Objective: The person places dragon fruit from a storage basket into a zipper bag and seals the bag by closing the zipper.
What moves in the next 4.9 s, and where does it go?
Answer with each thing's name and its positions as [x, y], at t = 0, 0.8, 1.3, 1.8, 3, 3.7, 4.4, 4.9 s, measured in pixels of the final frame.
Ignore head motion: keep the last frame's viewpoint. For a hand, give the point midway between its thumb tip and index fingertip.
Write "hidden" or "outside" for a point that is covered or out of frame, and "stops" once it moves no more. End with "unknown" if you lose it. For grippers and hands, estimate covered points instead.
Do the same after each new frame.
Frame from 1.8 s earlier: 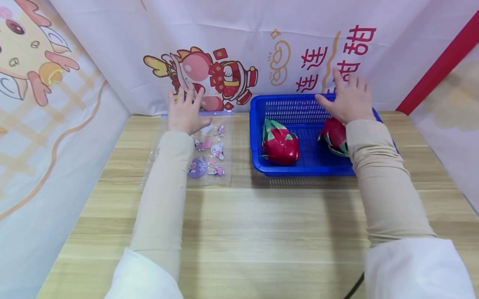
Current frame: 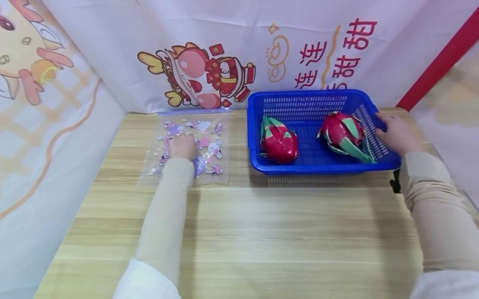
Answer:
left hand: [189, 144] [199, 145] [198, 146] [196, 148] [200, 150] [199, 142] [200, 148] [199, 144]

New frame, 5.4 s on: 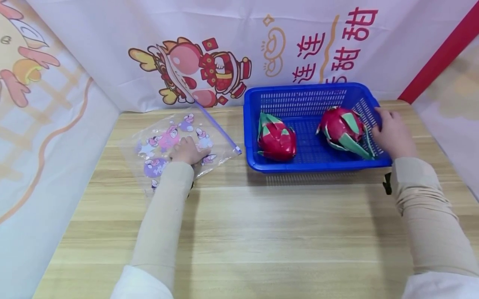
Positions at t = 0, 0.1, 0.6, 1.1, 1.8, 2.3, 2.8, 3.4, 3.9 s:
left hand: [196, 145] [196, 146] [196, 149] [195, 148] [200, 148] [204, 142] [225, 147] [223, 144] [218, 149]

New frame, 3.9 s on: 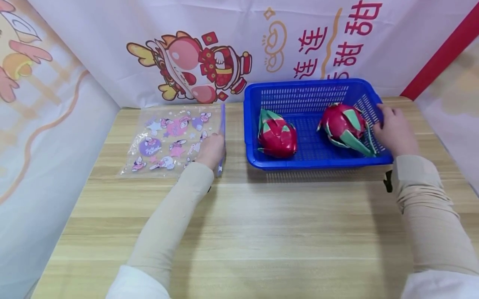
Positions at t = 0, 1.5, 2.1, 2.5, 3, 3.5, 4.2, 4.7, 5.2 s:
clear printed zipper bag: [177, 140] [168, 134] [167, 135] [165, 136] [163, 135] [164, 133] stops
left hand: [217, 146] [202, 128] [199, 124] [199, 125] [198, 125] [199, 123] stops
right hand: [372, 112] [372, 112] [372, 112] [372, 113] [374, 110] [345, 114] [337, 125] [336, 120] [339, 117]

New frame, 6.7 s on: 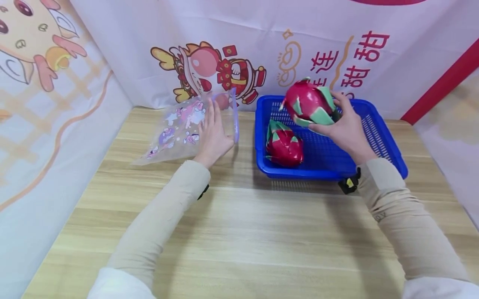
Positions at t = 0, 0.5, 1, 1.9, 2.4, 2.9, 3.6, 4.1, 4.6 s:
clear printed zipper bag: [190, 127] [195, 123] [197, 124] [202, 124] [202, 123] [201, 124] stops
dragon fruit with long green leaves: [308, 104] [278, 103] [257, 112] [246, 110] [243, 116] [240, 116] [239, 119] [237, 124] [236, 127]
left hand: [220, 119] [222, 119] [224, 118] [228, 115] [229, 113] [226, 114] [225, 115] [223, 116] [222, 118]
right hand: [314, 107] [283, 109] [264, 114] [252, 114] [246, 117] [243, 118] [240, 119] [241, 114] [242, 119]

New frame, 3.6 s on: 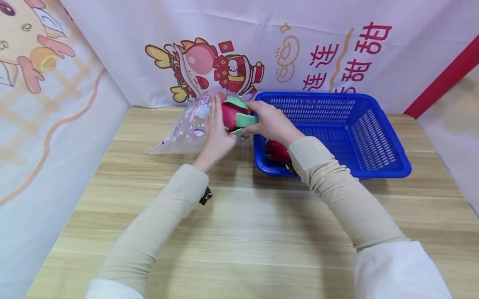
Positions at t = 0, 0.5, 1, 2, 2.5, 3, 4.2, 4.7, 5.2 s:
dragon fruit with long green leaves: [237, 117] [235, 122] [234, 126] [233, 128] [233, 127] [232, 121] stops
right hand: [238, 118] [239, 113] [240, 117] [241, 121] [238, 123] [237, 114] [247, 116] [248, 117] [274, 118]

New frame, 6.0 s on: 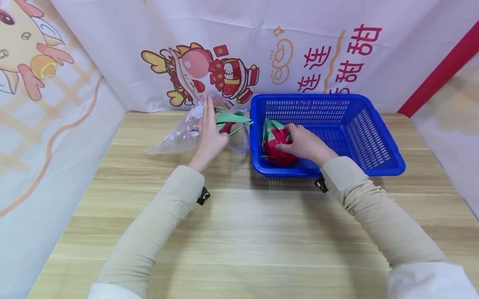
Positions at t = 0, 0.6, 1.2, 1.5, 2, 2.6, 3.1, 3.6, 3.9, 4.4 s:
dragon fruit with short green leaves: [280, 145] [279, 145] [279, 144] [279, 144] [281, 145] [294, 141] [298, 138] [297, 138] [299, 139] [291, 139]
right hand: [277, 138] [276, 139] [277, 140] [277, 138] [275, 139] [288, 134] [292, 131] [294, 133] [299, 132] [290, 133]

